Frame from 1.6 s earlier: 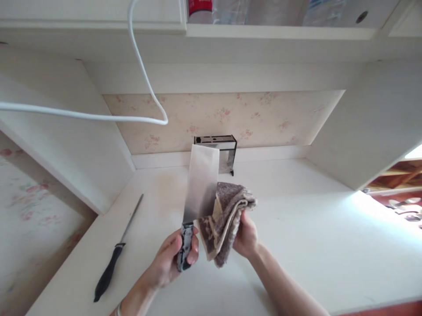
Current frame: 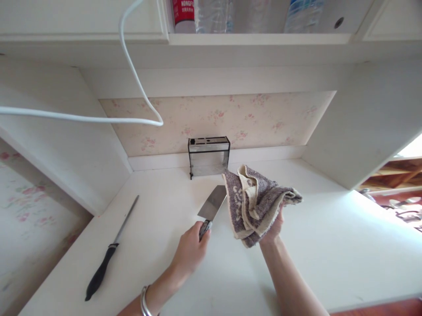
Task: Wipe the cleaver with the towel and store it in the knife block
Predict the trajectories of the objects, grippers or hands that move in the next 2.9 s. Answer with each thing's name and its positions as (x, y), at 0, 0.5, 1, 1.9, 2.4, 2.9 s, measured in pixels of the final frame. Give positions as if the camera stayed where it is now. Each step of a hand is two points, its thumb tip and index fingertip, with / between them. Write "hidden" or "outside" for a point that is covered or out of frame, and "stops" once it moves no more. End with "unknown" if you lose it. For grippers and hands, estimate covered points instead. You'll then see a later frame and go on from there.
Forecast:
steel cleaver with dark handle: (210, 209) (207, 220) (198, 223) stops
gray-brown patterned towel: (257, 203) (234, 209) (220, 210) (189, 208) (175, 207) (174, 197)
honing steel with black handle: (113, 248) (113, 248) (113, 248) (113, 248) (118, 242) (141, 207)
left hand: (208, 230)/(208, 232) (220, 239)/(217, 236) (202, 223)/(211, 224) unknown
right hand: (277, 198)/(260, 191) (253, 202)/(237, 202) (241, 205)/(230, 207) (117, 227)/(120, 219) (82, 282)/(106, 272) (136, 226)/(146, 211)

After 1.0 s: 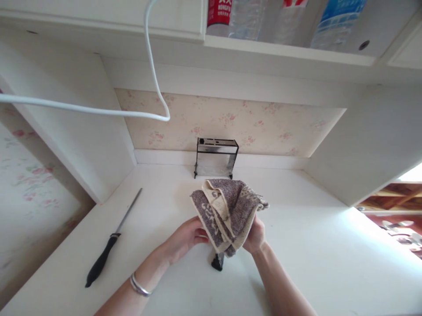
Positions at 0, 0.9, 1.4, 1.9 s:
gray-brown patterned towel: (228, 212) (195, 206) (180, 204) (180, 194)
honing steel with black handle: (114, 238) (114, 238) (120, 232) (149, 200)
right hand: (249, 209)/(237, 210) (128, 217)/(130, 210) (85, 268)/(107, 260) (148, 218)/(156, 204)

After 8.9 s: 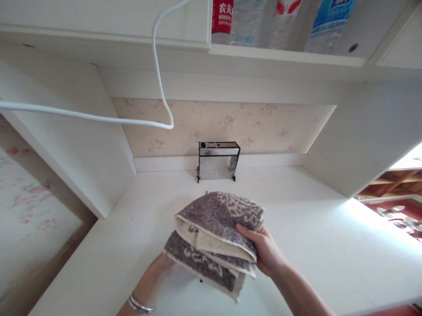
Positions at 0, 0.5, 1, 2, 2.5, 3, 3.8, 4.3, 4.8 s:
steel cleaver with dark handle: (232, 223) (232, 223) (232, 223) (236, 223) (249, 209) (272, 194) (263, 133) (255, 133) (241, 150)
gray-brown patterned towel: (216, 237) (295, 229) (293, 224) (285, 209) stops
metal knife block with black frame: (218, 162) (218, 162) (218, 162) (218, 161) (218, 161) (218, 162) (220, 175) stops
right hand: (238, 225)/(234, 217) (307, 237)/(308, 234) unknown

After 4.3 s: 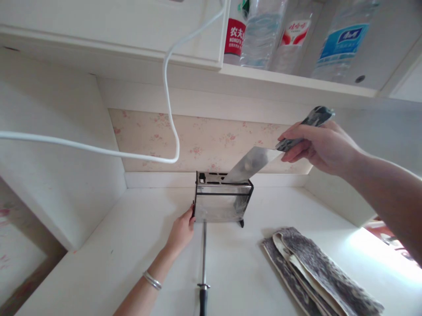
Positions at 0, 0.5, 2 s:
steel cleaver with dark handle: (264, 157) (245, 172) (239, 177)
right hand: (284, 136)/(283, 139) (243, 161)/(247, 164) (253, 244)/(247, 246)

